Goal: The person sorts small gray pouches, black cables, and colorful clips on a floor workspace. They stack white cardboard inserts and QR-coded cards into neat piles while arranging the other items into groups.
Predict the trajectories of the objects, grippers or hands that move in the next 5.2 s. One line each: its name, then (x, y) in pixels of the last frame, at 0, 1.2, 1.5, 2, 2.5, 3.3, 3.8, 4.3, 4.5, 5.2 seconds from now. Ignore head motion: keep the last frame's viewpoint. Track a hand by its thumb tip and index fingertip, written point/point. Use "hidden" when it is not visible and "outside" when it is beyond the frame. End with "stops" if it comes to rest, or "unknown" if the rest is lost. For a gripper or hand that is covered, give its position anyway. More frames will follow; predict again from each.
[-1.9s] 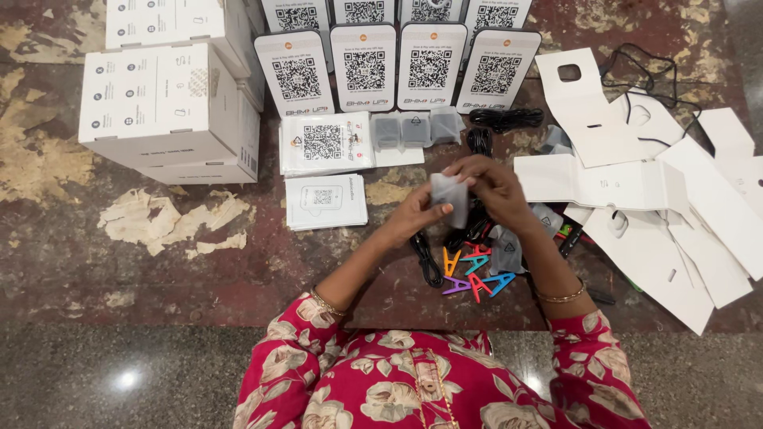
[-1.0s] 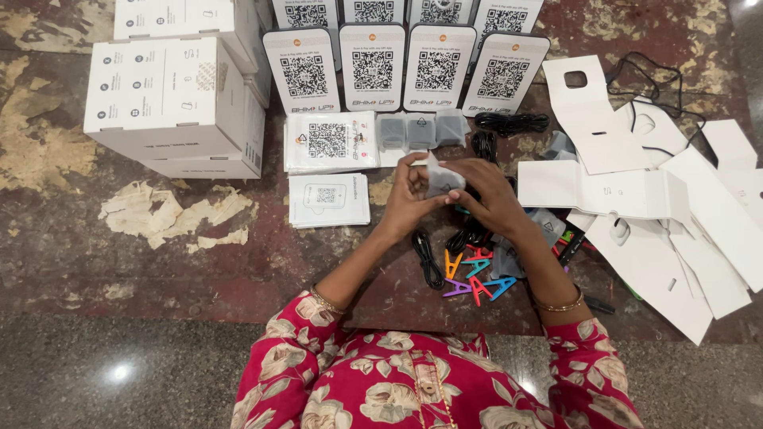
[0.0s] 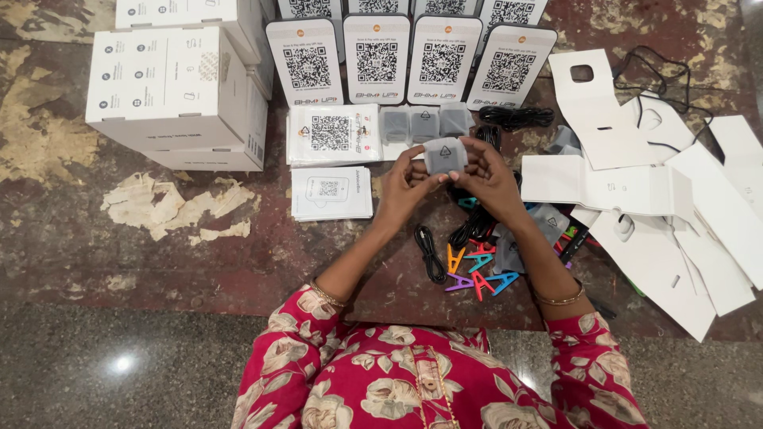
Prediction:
small gray pouch: (445, 156) (403, 160) (400, 157) (397, 152) stops
small gray pouch: (565, 139) (565, 139) (565, 139) (565, 139) (563, 140) (566, 117) (422, 167) (442, 157) (452, 166) (439, 155)
folded white cardboard insert: (607, 186) (607, 186) (607, 186) (607, 186) (631, 187) (606, 187) stops
left hand: (444, 178)/(428, 147) (396, 175)/(394, 152) (390, 172)/(391, 147) (431, 185)/(431, 167) (450, 201)/(450, 189) (452, 197)/(451, 178) (436, 174)/(432, 155) (441, 181)/(431, 154) (450, 198)/(436, 153) (435, 177)/(433, 158)
right hand: (454, 176)/(462, 140) (414, 177)/(415, 147) (412, 180)/(410, 151) (462, 173)/(470, 152) (544, 161)/(563, 161) (554, 129)/(574, 93) (444, 186)/(426, 146) (454, 161)/(460, 129) (462, 154)/(466, 130) (443, 176)/(441, 153)

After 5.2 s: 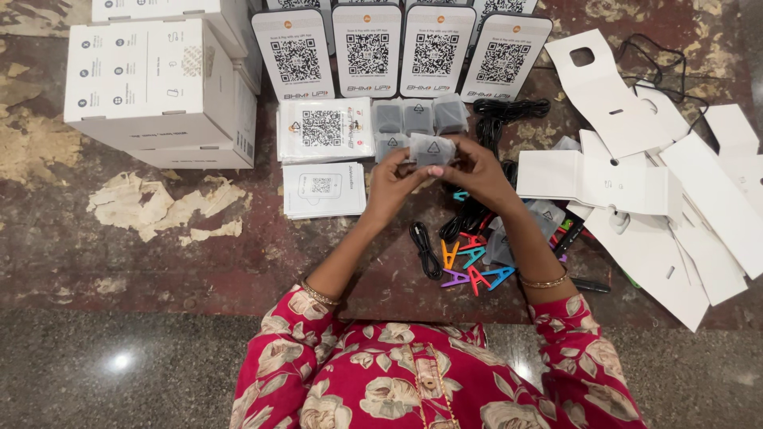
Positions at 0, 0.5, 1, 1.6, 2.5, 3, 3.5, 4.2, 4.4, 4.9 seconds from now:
small gray pouch: (432, 150) (449, 135) (422, 151) stops
small gray pouch: (500, 244) (500, 244) (500, 244) (500, 244) (500, 244) (512, 241) (462, 195) (461, 180) (460, 174) (457, 182)
left hand: (429, 172)/(426, 153) (423, 163)/(401, 126) (409, 168)/(413, 153) (421, 174)/(422, 162) (455, 214)/(464, 196) (457, 215)/(465, 196) (465, 216)/(459, 173) (457, 206)/(452, 175) (457, 203)/(446, 168) (455, 211)/(450, 151)
right hand: (437, 171)/(434, 147) (452, 148)/(459, 115) (434, 175)/(432, 147) (470, 150)/(470, 133) (512, 216)/(507, 204) (507, 221)/(505, 214) (478, 183)/(479, 180) (458, 196)/(451, 163) (464, 185)/(467, 167) (462, 167)/(463, 154)

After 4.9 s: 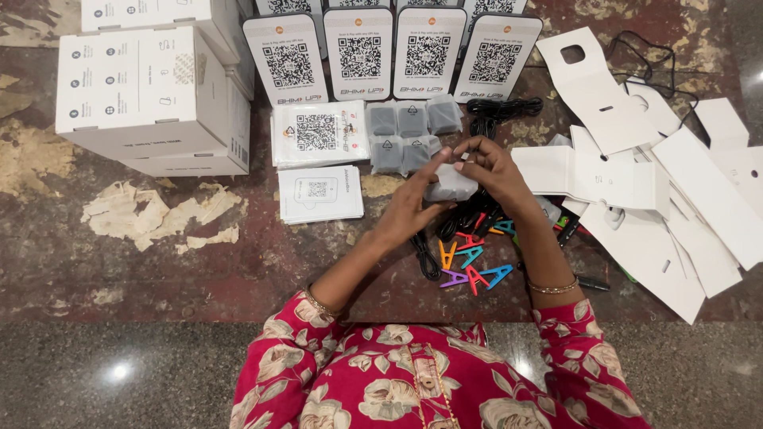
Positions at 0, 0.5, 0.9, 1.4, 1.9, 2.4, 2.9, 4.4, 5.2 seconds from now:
small gray pouch: (451, 182) (435, 176) (464, 142) (458, 143) (460, 153) (484, 153) (446, 154) (448, 146) (448, 146)
small gray pouch: (548, 211) (548, 211) (548, 211) (548, 211) (548, 211) (548, 211) (548, 211) (551, 224) (447, 184)
bunch of black cables: (470, 212) (470, 212) (470, 212) (470, 212) (477, 201) (492, 206) stops
left hand: (451, 211)/(445, 151) (446, 193)/(434, 169) (438, 179)/(427, 148) (438, 187)/(441, 172) (453, 216)/(456, 190) (467, 242)/(478, 209) (428, 190)/(433, 173) (437, 196)/(446, 186) (448, 195)/(438, 179)
right hand: (457, 167)/(458, 154) (458, 178)/(449, 159) (484, 140)/(487, 122) (468, 139)/(471, 126) (465, 144)/(469, 124) (488, 142)/(501, 123) (457, 154)/(464, 127) (542, 201)/(551, 195) (457, 169)/(456, 162)

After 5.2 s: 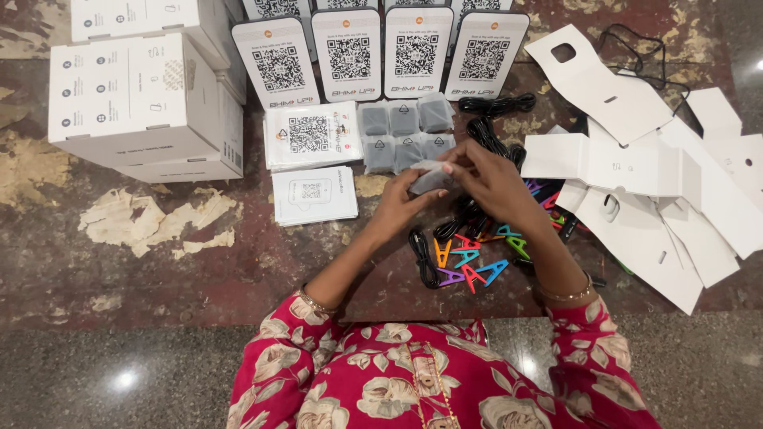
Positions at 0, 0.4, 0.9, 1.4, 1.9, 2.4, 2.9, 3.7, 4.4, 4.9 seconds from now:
small gray pouch: (430, 180) (431, 177) (436, 173) (433, 171) (435, 170) (432, 169) (429, 163) (436, 167) (441, 163) (480, 113)
coiled black cable: (497, 105) (497, 105) (490, 106) (506, 117) (497, 119) (481, 129) (482, 196) hidden hidden (491, 191)
coiled black cable: (484, 132) (484, 132) (484, 132) (484, 132) (484, 132) (480, 141) (472, 197) hidden hidden hidden
left hand: (442, 193)/(432, 178) (438, 195)/(404, 140) (439, 195)/(435, 179) (437, 192)/(433, 175) (438, 190)/(433, 172) (437, 189)/(431, 172) (430, 181)/(429, 170) (435, 185)/(421, 156) (437, 186)/(428, 168) (442, 194)/(436, 157)
right hand: (449, 167)/(449, 160) (452, 162)/(435, 165) (505, 120)/(497, 95) (540, 123)/(534, 110) (485, 147)/(498, 102) (483, 161)/(480, 124) (505, 229)/(476, 207) (448, 184)/(438, 141) (450, 178)/(448, 128) (488, 118)/(494, 95)

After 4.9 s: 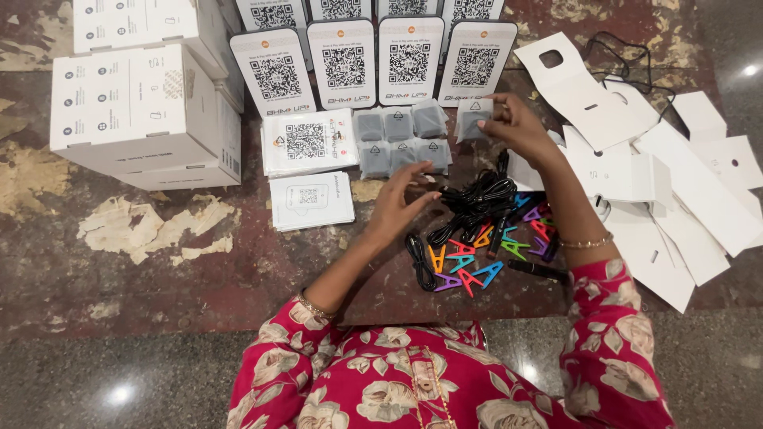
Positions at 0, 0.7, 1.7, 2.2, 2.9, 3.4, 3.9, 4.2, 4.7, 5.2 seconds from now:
small gray pouch: (473, 119) (458, 124) (458, 118) stops
small gray pouch: (554, 138) (554, 138) (554, 138) (554, 138) (542, 110) (456, 161) (457, 155) (452, 169) (439, 164) (439, 162)
folded white cardboard insert: (593, 174) (593, 174) (593, 174) (595, 194) (601, 198) stops
left hand: (438, 198)/(431, 162) (434, 138)/(437, 111) (440, 152)/(449, 127) (475, 210)/(476, 187) (465, 192)/(471, 162) (456, 181)/(451, 163) (450, 184)/(447, 168) (452, 192)/(447, 162) (442, 181)/(432, 164) (441, 179)/(430, 161)
right hand: (481, 124)/(487, 102) (462, 143)/(468, 109) (526, 139)/(523, 106) (560, 185)/(555, 166) (560, 107)/(572, 106) (463, 160)/(473, 138) (484, 136)/(487, 122) (459, 155)/(453, 145) (457, 152)/(449, 148) (449, 168)/(446, 152)

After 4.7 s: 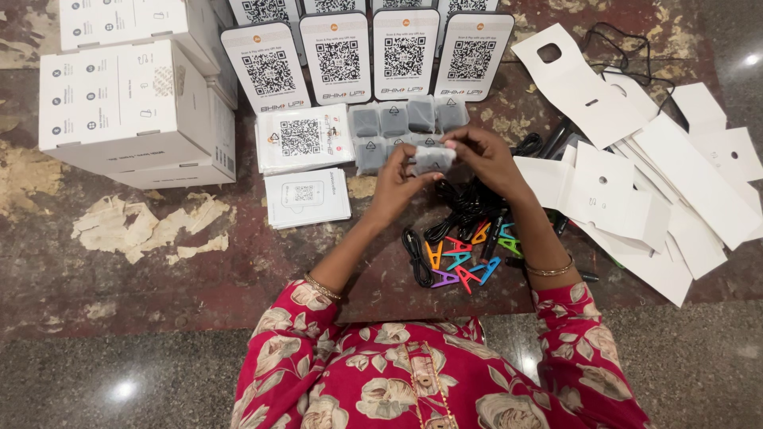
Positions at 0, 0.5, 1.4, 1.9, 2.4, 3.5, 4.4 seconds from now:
small gray pouch: (432, 160) (432, 157) (458, 146) stops
folded white cardboard insert: (595, 193) (595, 193) (595, 193) (595, 193) (595, 193) (589, 195) (606, 153)
left hand: (436, 176)/(426, 159) (435, 174)/(424, 156) (430, 181)/(433, 170) (422, 182)/(430, 172) (418, 175)/(426, 165) (451, 204)/(464, 171) (454, 204)/(463, 175)
right hand: (451, 147)/(442, 142) (443, 163)/(440, 147) (459, 138)/(468, 124) (460, 160)/(468, 137) (454, 158)/(461, 135) (537, 169)/(545, 127) (551, 166)/(575, 118)

